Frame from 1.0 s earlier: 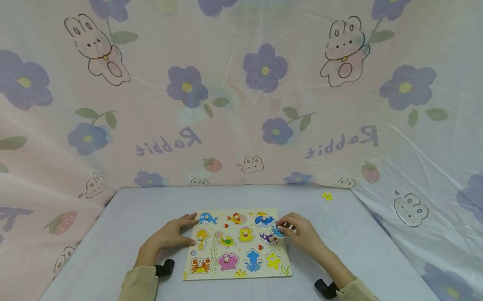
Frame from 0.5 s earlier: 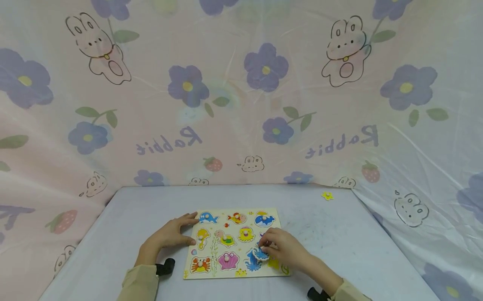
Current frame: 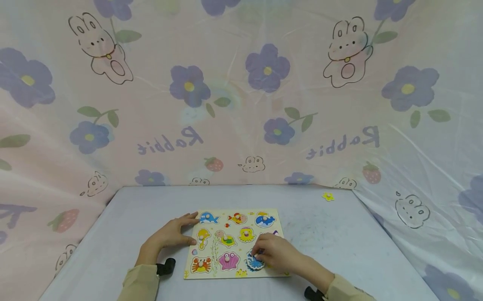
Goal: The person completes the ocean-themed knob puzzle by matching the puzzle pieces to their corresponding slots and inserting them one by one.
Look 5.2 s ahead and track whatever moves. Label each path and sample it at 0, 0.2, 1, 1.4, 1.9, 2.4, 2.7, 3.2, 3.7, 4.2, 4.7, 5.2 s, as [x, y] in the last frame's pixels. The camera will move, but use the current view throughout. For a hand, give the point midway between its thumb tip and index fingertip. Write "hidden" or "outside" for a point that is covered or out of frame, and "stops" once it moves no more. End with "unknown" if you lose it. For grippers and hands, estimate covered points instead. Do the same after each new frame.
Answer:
yellow starfish puzzle piece: [328, 196] [328, 196] [328, 196] [328, 196] [328, 196] [328, 196] [328, 196] [328, 194] [326, 195] [326, 198] [318, 199] [300, 211]
right hand: [256, 260] [255, 260] [253, 263] [252, 264] [261, 247] [295, 215] [308, 205] [326, 196] [331, 196] [331, 199] [321, 200] [303, 212]

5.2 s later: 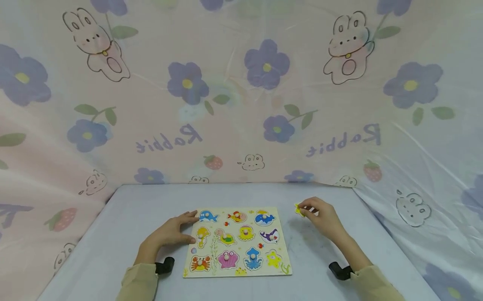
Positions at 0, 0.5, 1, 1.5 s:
yellow starfish puzzle piece: [300, 210] [284, 229] [276, 254] hidden
right hand: [303, 211] [285, 231] [277, 255] unknown

